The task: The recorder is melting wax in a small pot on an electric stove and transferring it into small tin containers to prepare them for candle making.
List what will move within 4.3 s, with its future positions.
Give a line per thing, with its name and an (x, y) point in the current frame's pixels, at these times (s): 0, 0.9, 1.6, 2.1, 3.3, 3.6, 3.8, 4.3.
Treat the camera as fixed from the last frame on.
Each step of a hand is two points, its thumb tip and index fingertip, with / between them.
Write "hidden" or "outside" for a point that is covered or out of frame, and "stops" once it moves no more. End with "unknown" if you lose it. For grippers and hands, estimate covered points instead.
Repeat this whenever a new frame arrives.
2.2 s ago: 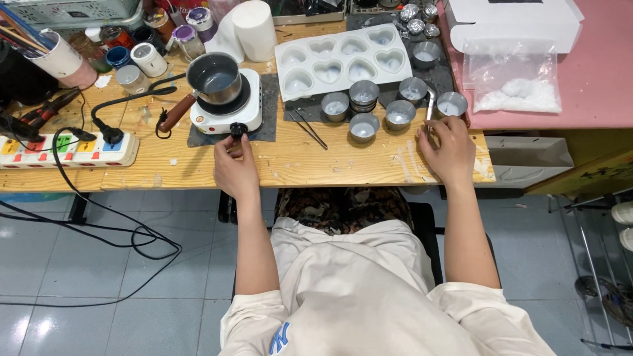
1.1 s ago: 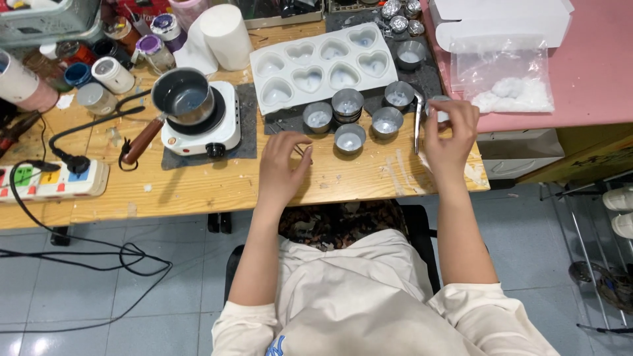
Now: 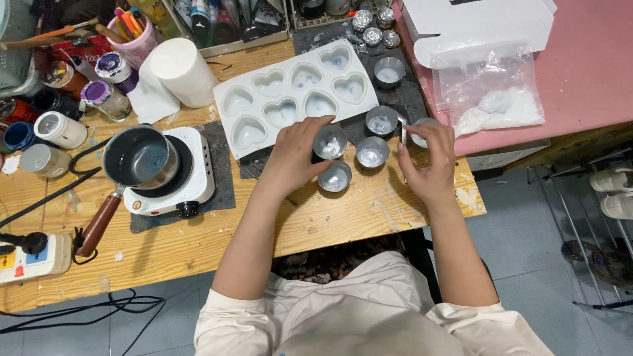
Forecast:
small round metal tin with wax residue: (424, 132) (424, 132) (424, 132) (429, 139) (322, 131) stops
metal spoon: (403, 132) (403, 132) (403, 132) (403, 132) (412, 140) (423, 124) (425, 120) (421, 117)
left hand: (334, 167)/(331, 118) (337, 161)/(328, 117) (339, 160)/(330, 115) (342, 154)/(329, 113) (335, 149)/(313, 107) stops
right hand: (401, 145)/(408, 129) (371, 174)/(386, 144) (445, 132)/(468, 117) (413, 154)/(442, 124) (404, 147)/(419, 150) (423, 133)/(427, 138) (424, 126)/(422, 134) (414, 136)/(423, 135)

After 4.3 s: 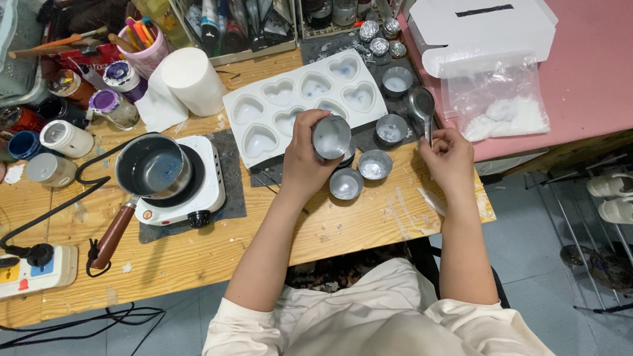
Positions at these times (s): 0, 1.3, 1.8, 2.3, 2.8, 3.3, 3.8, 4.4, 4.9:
small round metal tin with wax residue: (331, 136) (333, 136) (331, 135) (322, 132) (316, 123) (326, 128) stops
left hand: (346, 154)/(326, 114) (345, 156)/(328, 113) (342, 153)/(326, 112) (341, 150)/(314, 110) (336, 147)/(312, 110) (344, 148)/(315, 109) (338, 143)/(312, 109) stops
right hand: (420, 141)/(429, 139) (408, 138)/(416, 127) (409, 136)/(412, 132) (347, 99)/(350, 95) (153, 154)/(150, 150) (278, 88)/(279, 75) (422, 140)/(418, 131) (420, 138)/(422, 133) (286, 112)/(286, 105)

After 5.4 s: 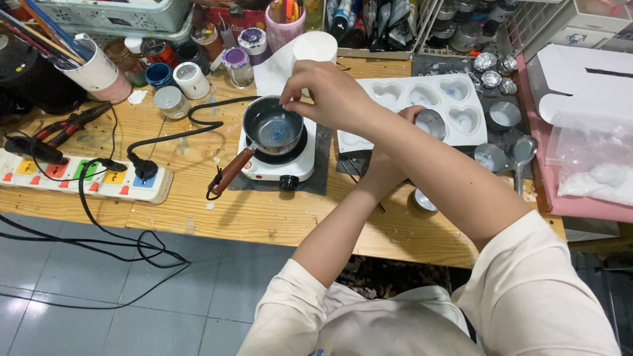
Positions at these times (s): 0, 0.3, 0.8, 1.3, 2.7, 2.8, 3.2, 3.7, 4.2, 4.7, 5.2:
right hand: (286, 109)/(287, 104) (290, 106)/(293, 102) (540, 108)/(547, 102) (511, 173)/(515, 169) (508, 186)/(516, 182) (513, 185)/(521, 179) (400, 133)/(400, 119) (286, 104)/(287, 93) (531, 116)/(543, 109) (500, 174)/(500, 164) (494, 167)/(499, 162)

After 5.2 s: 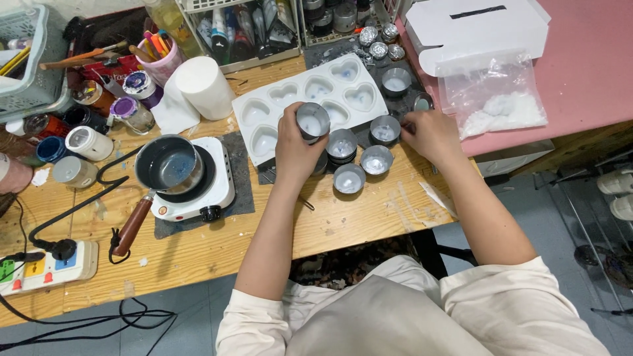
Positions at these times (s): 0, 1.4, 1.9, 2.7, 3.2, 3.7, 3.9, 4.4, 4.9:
metal spoon: (423, 108) (423, 108) (423, 108) (423, 108) (423, 108) (423, 108) (423, 112) (424, 121) (424, 129)
right hand: (401, 132)/(405, 126) (320, 59)/(327, 46) (411, 115)/(409, 117) (412, 116)/(410, 114) (195, 109)/(198, 104) (226, 131)/(230, 124) (350, 95)/(356, 93) (429, 128)/(443, 135) (422, 151)/(436, 139)

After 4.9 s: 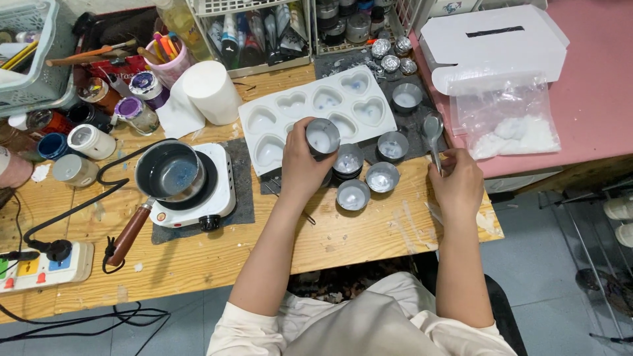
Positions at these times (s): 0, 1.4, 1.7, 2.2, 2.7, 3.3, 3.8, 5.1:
small round metal tin with wax residue: (321, 136) (325, 141) (320, 138) (328, 136) (341, 142) (338, 145) (329, 150) (326, 156)
metal spoon: (434, 144) (421, 106) (409, 113) (396, 132) (390, 127) (391, 150) (382, 175) (375, 179)
left hand: (338, 152)/(314, 119) (343, 155)/(320, 119) (344, 149)/(317, 118) (324, 144)/(321, 115) (323, 136)/(339, 122) (314, 136)/(335, 122) (298, 132)/(334, 129) (306, 133)/(330, 141)
right hand: (431, 167)/(446, 156) (412, 145)/(406, 136) (373, 116)/(362, 125) (364, 134)/(357, 127) (356, 142)/(356, 139) (354, 145)/(357, 139) (346, 161)/(344, 156) (343, 163)/(342, 161)

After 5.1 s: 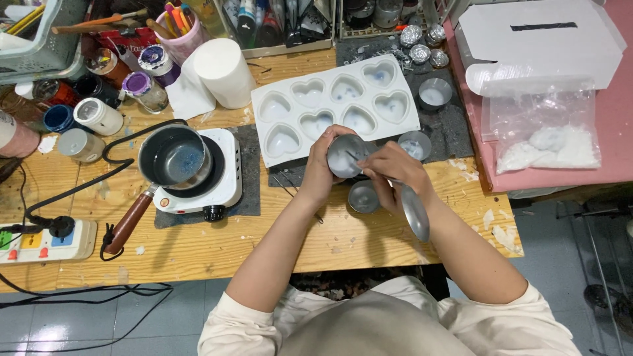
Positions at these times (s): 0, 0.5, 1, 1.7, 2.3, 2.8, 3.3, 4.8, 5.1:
metal spoon: (404, 194) (402, 195) (397, 199) (394, 193) (397, 194) (390, 203) (401, 190) (399, 193) (391, 197)
right hand: (367, 168)/(366, 168) (364, 171)/(363, 171) (358, 179)/(358, 177) (361, 172)/(360, 171) (357, 171)/(354, 165) (351, 181)/(350, 178) (357, 173)/(357, 163) (364, 181)/(357, 168) (360, 171)/(359, 169)

